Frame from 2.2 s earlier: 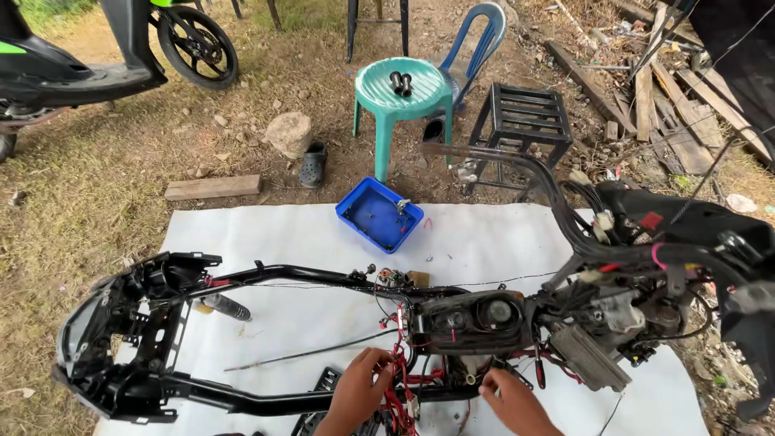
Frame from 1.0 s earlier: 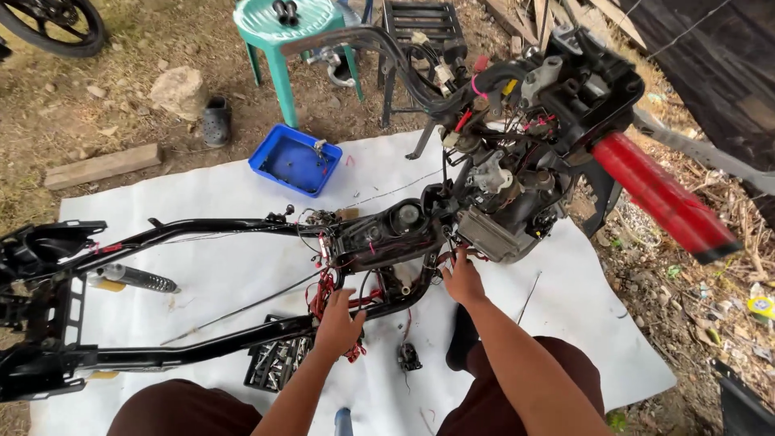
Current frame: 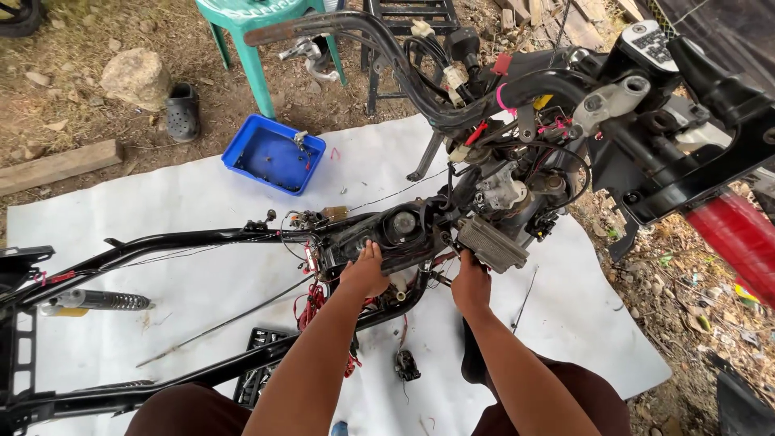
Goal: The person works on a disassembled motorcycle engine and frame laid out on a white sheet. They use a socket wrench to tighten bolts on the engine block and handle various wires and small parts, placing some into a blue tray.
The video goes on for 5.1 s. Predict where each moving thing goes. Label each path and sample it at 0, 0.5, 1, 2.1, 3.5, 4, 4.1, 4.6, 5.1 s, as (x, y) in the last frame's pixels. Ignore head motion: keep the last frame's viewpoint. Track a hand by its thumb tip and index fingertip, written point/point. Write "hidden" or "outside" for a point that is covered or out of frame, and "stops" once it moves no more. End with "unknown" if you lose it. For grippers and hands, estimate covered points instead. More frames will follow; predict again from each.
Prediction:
ratchet socket wrench: (461, 252) (465, 255) (468, 259) (463, 263) hidden (468, 265) (470, 264) (433, 265) (467, 268)
right hand: (465, 274)/(463, 256) (422, 260)/(435, 253) (466, 278)/(466, 253) (464, 263)/(463, 256) (421, 251)/(417, 260) (460, 258)/(457, 261) (463, 257)/(464, 257) (427, 259)/(418, 267) (463, 261)/(468, 263)

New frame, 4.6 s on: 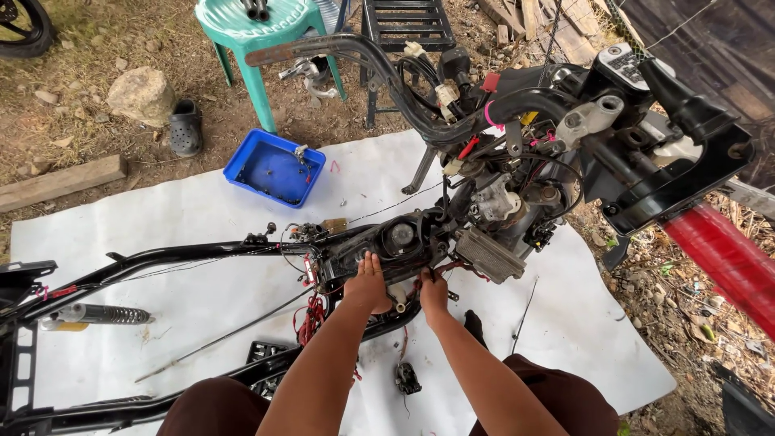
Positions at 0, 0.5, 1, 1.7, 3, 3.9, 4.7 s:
ratchet socket wrench: (431, 275) (464, 276) (438, 278) hidden (449, 278) (439, 275) hidden
right hand: (425, 269)/(416, 277) (461, 269)/(465, 271) (434, 274)/(425, 281) (426, 265)/(416, 281) (446, 273)/(441, 285) (434, 272)/(427, 282) (432, 264)/(423, 278)

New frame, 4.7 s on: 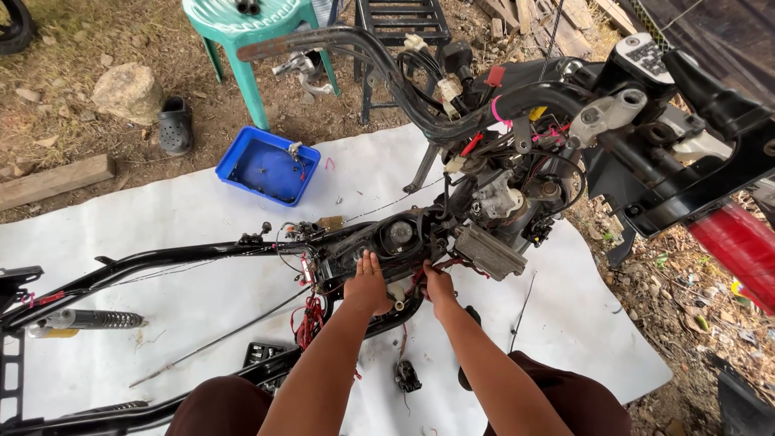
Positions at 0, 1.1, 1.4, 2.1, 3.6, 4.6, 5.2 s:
ratchet socket wrench: hidden (434, 269) (468, 267) hidden (458, 263) (475, 278) (471, 275)
left hand: (388, 304)/(372, 254) (386, 301)/(373, 253) (385, 300)/(374, 252) (387, 301)/(376, 252) (390, 297)/(380, 250) (443, 261)/(446, 262) (442, 258)/(443, 260)
right hand: (426, 262)/(418, 276) (430, 265)/(425, 277) (459, 260)/(462, 267) (426, 257)/(416, 266) (464, 265)/(461, 274) (480, 282)/(485, 290) (477, 282)/(483, 288)

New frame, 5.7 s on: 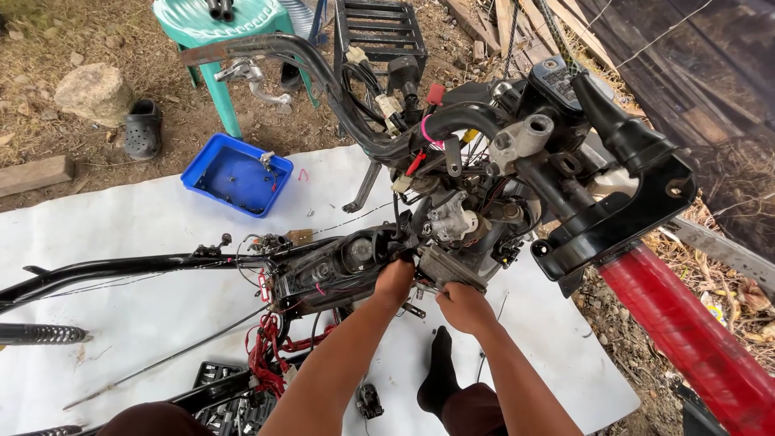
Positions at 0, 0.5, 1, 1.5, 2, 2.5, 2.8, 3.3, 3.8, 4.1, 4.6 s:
ratchet socket wrench: (431, 291) (411, 298) (332, 318) (314, 264) (267, 289) (183, 307) (159, 285) (137, 313) (149, 297) (140, 295) (143, 293)
blue plastic tray: (237, 174) (237, 174) (237, 174) (237, 174) (237, 174) (237, 174) (237, 174) (265, 163) (225, 198) (227, 199) (208, 246)
small bolt: hidden hidden (264, 335) (237, 221) hidden hidden hidden hidden hidden hidden hidden
left hand: (410, 280)/(409, 275) (375, 320)/(378, 309) (272, 324)/(267, 318) (248, 214)/(236, 204) (232, 307)/(237, 307) (189, 294)/(212, 303) (165, 277)/(193, 280) (147, 303)/(176, 302) (153, 288)/(181, 290) (144, 286)/(170, 286) (149, 286)/(172, 287)
right hand: (437, 296)/(443, 300) (419, 304)/(430, 307) (341, 327)/(349, 325) (314, 267)/(309, 268) (272, 298)/(268, 298) (204, 318)/(196, 300) (269, 209)/(274, 209) (286, 217)/(286, 209) (223, 251)/(222, 249) (271, 204)/(279, 184) (260, 254)/(252, 246)

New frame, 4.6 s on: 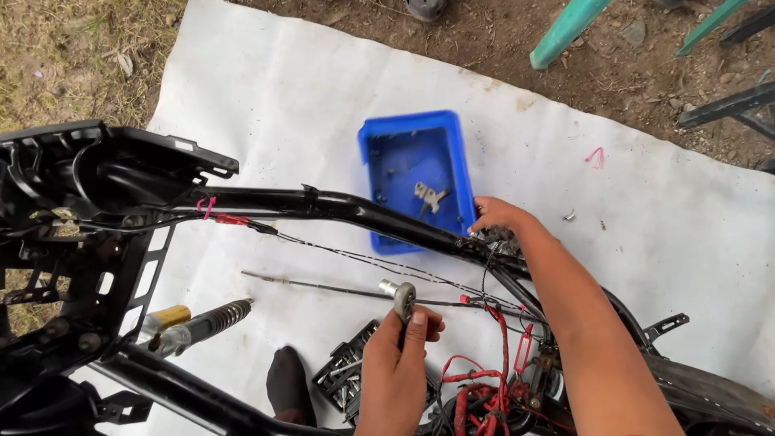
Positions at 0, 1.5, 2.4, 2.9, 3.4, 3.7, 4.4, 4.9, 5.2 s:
ratchet socket wrench: (403, 311) (295, 344) outside outside outside outside outside outside outside
blue plastic tray: (418, 182) (403, 228) (395, 265) stops
left hand: (418, 314)/(435, 320) (309, 343)/(342, 341) outside outside outside outside outside outside outside
right hand: (467, 228)/(460, 208) (387, 340)/(397, 308) outside outside outside outside outside outside outside

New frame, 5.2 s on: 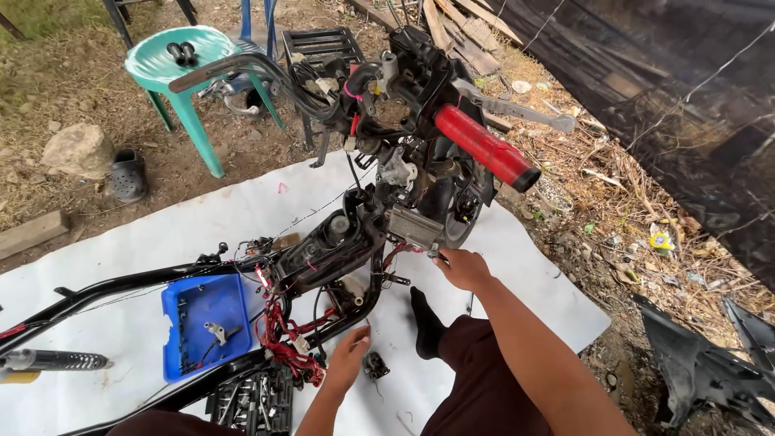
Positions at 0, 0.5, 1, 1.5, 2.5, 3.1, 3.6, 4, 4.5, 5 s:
left hand: (366, 339)/(368, 327) (390, 328)/(392, 316) (421, 257)/(433, 222) (424, 254)/(436, 223) stops
right hand: (435, 261)/(443, 262) (437, 252)/(445, 256) (439, 256)/(457, 269) (439, 258)/(456, 276) (440, 253)/(467, 268) (445, 254)/(462, 254) (448, 242)/(450, 244) (456, 261)/(470, 267) (448, 253)/(462, 249) (455, 259)/(467, 271)

